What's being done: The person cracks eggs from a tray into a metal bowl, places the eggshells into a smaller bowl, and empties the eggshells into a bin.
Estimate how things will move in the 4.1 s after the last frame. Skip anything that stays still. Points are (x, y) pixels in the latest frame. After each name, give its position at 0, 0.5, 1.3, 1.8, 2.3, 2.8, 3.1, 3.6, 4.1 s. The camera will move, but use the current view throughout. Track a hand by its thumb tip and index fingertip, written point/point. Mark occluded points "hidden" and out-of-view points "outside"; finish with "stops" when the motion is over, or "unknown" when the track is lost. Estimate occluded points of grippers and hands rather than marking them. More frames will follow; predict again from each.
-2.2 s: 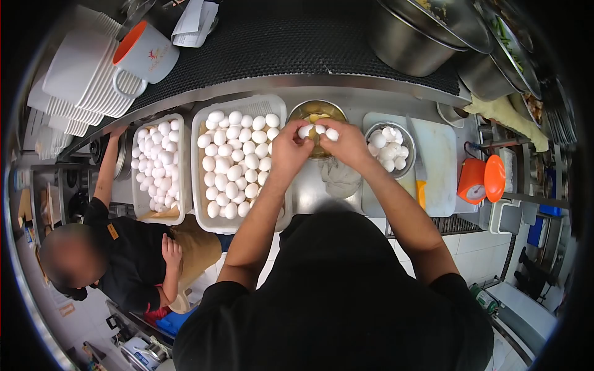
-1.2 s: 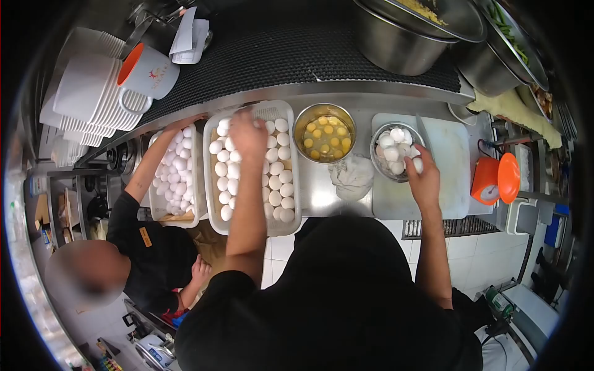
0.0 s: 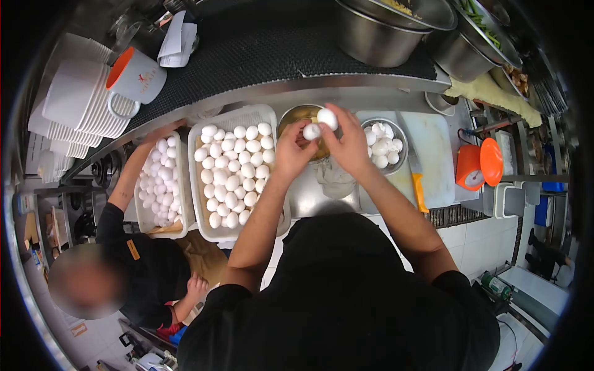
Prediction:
white egg: (327, 119) (331, 133) (369, 131) (407, 146) (380, 142) (364, 149) (332, 120) (315, 123) (310, 132)
white egg: (311, 132) (313, 129) (330, 133) hidden hidden hidden hidden hidden hidden
white egg: hidden hidden hidden hidden hidden (218, 135) (282, 132) (299, 137) (293, 140)
left hand: (316, 139)/(310, 120) (312, 140)/(310, 124) (329, 141)/(333, 127) (344, 137)/(344, 119) (236, 133)/(228, 121) (234, 145)/(226, 136) (288, 139)/(277, 122) (306, 145)/(297, 128) (310, 140)/(307, 127)
right hand: (324, 125)/(329, 105) (316, 134)/(316, 123) (362, 133)/(362, 115) (397, 142)/(408, 127) (368, 139)/(378, 127) (359, 156)/(364, 142) (328, 131)/(330, 109) (312, 129)/(317, 111) (314, 127)/(310, 127)

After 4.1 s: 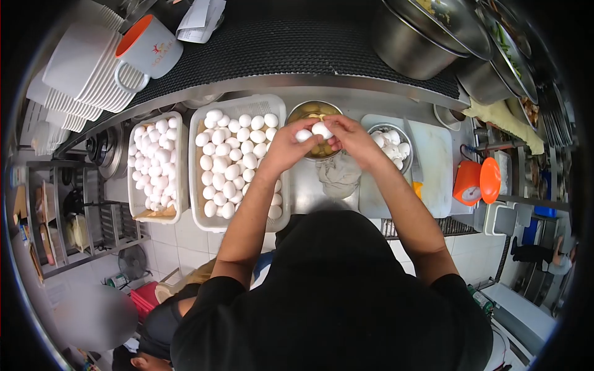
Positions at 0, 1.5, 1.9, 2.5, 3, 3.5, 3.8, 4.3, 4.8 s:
white egg: (322, 130) (400, 163) hidden hidden hidden hidden hidden hidden hidden
white egg: (303, 135) (378, 164) (314, 147) (223, 179) (239, 161) (309, 137) (307, 138) (307, 137) (321, 139)
white egg: hidden hidden hidden (207, 123) (245, 119) (329, 123) (327, 131) (322, 131) (367, 125)
left hand: (321, 138)/(320, 124) (383, 171)/(387, 154) (330, 143)/(325, 139) (228, 180)/(222, 171) (249, 164)/(237, 153) (314, 146)/(306, 127) (319, 143)/(317, 118) (316, 142)/(323, 123) (327, 142)/(333, 125)
right hand: (327, 125)/(321, 124) (402, 168)/(407, 147) (379, 144)/(381, 129) (215, 120)/(210, 113) (247, 132)/(242, 109) (327, 133)/(328, 109) (331, 133)/(325, 124) (326, 134)/(316, 126) (368, 134)/(361, 114)

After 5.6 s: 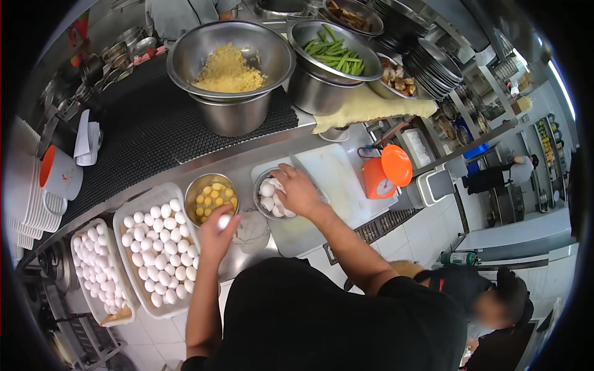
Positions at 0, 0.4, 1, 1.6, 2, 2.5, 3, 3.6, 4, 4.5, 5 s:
white egg: (224, 222) (149, 265) (156, 280) (185, 220) (211, 206) (204, 212) (200, 213) (204, 214) (208, 215) (271, 195) (240, 213)
white egg: hidden hidden (124, 242) (199, 178) (219, 192) (218, 203) (213, 205) (212, 204) (225, 193) (283, 182) hidden
left hand: (238, 218)/(229, 206) (152, 266)/(145, 260) (161, 278)/(153, 275) (192, 226)/(180, 212) (217, 212)/(207, 197) (219, 210)/(216, 197) (214, 210)/(207, 203) (215, 211)/(205, 201) (212, 216)/(207, 200) (273, 199)/(274, 182) (251, 216)/(240, 194)
right hand: (279, 192)/(274, 172) (197, 236)/(185, 222) (129, 245)/(120, 240) (197, 189)/(201, 167) (218, 200)/(218, 182) (218, 192)/(216, 202) (218, 212)/(209, 203) (218, 208)/(208, 200) (233, 197)/(221, 191) (292, 185)/(294, 169) (284, 176)/(288, 163)

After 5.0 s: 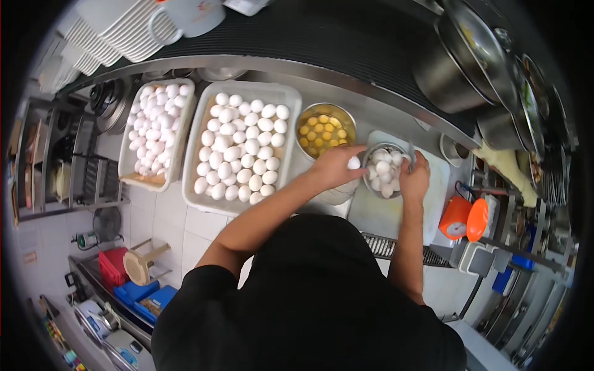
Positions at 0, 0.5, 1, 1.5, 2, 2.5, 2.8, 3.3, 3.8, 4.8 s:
small metal bowl: (386, 170) (388, 170) (388, 170) (388, 170) (388, 170) (388, 170) (388, 170) (388, 170) (390, 171) (453, 252)
white egg: (354, 163) (194, 141) (260, 139) (310, 133) (311, 137) (313, 139) (320, 144) (356, 165) (388, 186) (417, 219)
white egg: hidden (246, 145) (284, 109) (330, 125) (331, 132) (325, 132) (332, 138) hidden hidden hidden
left hand: (363, 173)/(365, 147) (197, 141)/(194, 133) (267, 144)/(257, 129) (316, 142)/(312, 122) (326, 142)/(324, 127) (323, 141)/(322, 123) (327, 146)/(333, 129) (386, 189)/(401, 177) (393, 193)/(402, 172) (423, 224)/(429, 207)
right hand: (404, 159)/(414, 151) (250, 152)/(246, 143) (284, 125)/(282, 97) (331, 136)/(333, 117) (331, 139)/(330, 124) (333, 139)/(327, 122) (351, 149)/(345, 130) (404, 188)/(414, 171) (405, 182)/(409, 178) (456, 269)/(454, 267)

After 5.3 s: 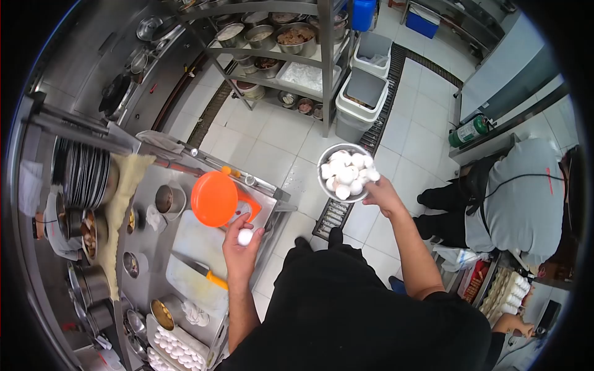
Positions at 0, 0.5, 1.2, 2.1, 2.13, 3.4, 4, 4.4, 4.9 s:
small metal bowl: (346, 173) (381, 103) (378, 70) (377, 61) (375, 65) (173, 281) stops
white egg: (245, 237) (267, 145) (317, 94) (310, 170) (308, 176) (229, 357) outside outside (192, 355)
left hand: (260, 231)/(247, 216) (282, 142)/(273, 131) (328, 92)/(315, 90) (317, 155)/(303, 158) (315, 162)/(301, 165) (226, 354)/(226, 355) outside outside/(203, 369) (177, 352)/(170, 348)
right hand: (365, 183)/(362, 177) (392, 117)/(390, 114) (387, 67)/(387, 66) (385, 71)/(384, 76) (384, 75)/(383, 80) (192, 297)/(195, 297) (179, 358)/(175, 360) (184, 355)/(180, 353) outside/(147, 368)

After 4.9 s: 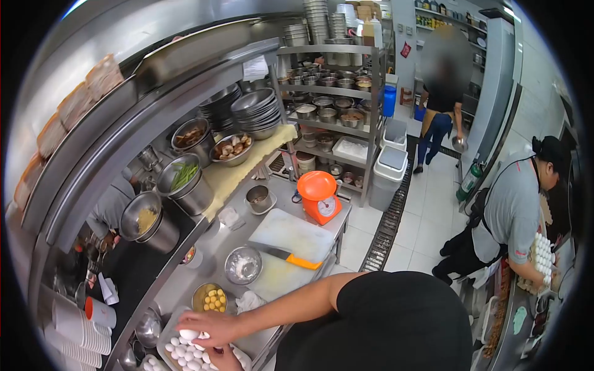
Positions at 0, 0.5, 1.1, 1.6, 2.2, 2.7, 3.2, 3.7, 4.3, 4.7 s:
white egg: (237, 352) (243, 305) (245, 292) (229, 301) (218, 312) (203, 308) (202, 304) (212, 278) hidden hidden
white egg: (189, 332) (237, 284) (230, 263) (226, 279) (226, 302) (209, 304) (209, 298) (220, 272) (239, 267) (223, 295)
left hand: (224, 337)/(210, 336) (251, 301)/(238, 298) (255, 286)/(239, 287) (236, 301)/(223, 296) (223, 315)/(213, 308) (207, 310)/(202, 305) (207, 306)/(201, 303) (218, 284)/(208, 276) (190, 355)/(180, 358) (196, 358)/(183, 357)
right hand: (198, 343)/(180, 330) (244, 294)/(228, 279) (237, 272)/(221, 257) (225, 281)/(219, 277) (220, 311)/(219, 308) (204, 310)/(200, 304) (206, 304)/(200, 299) (218, 276)/(207, 270) (234, 272)/(232, 265) (225, 301)/(216, 294)

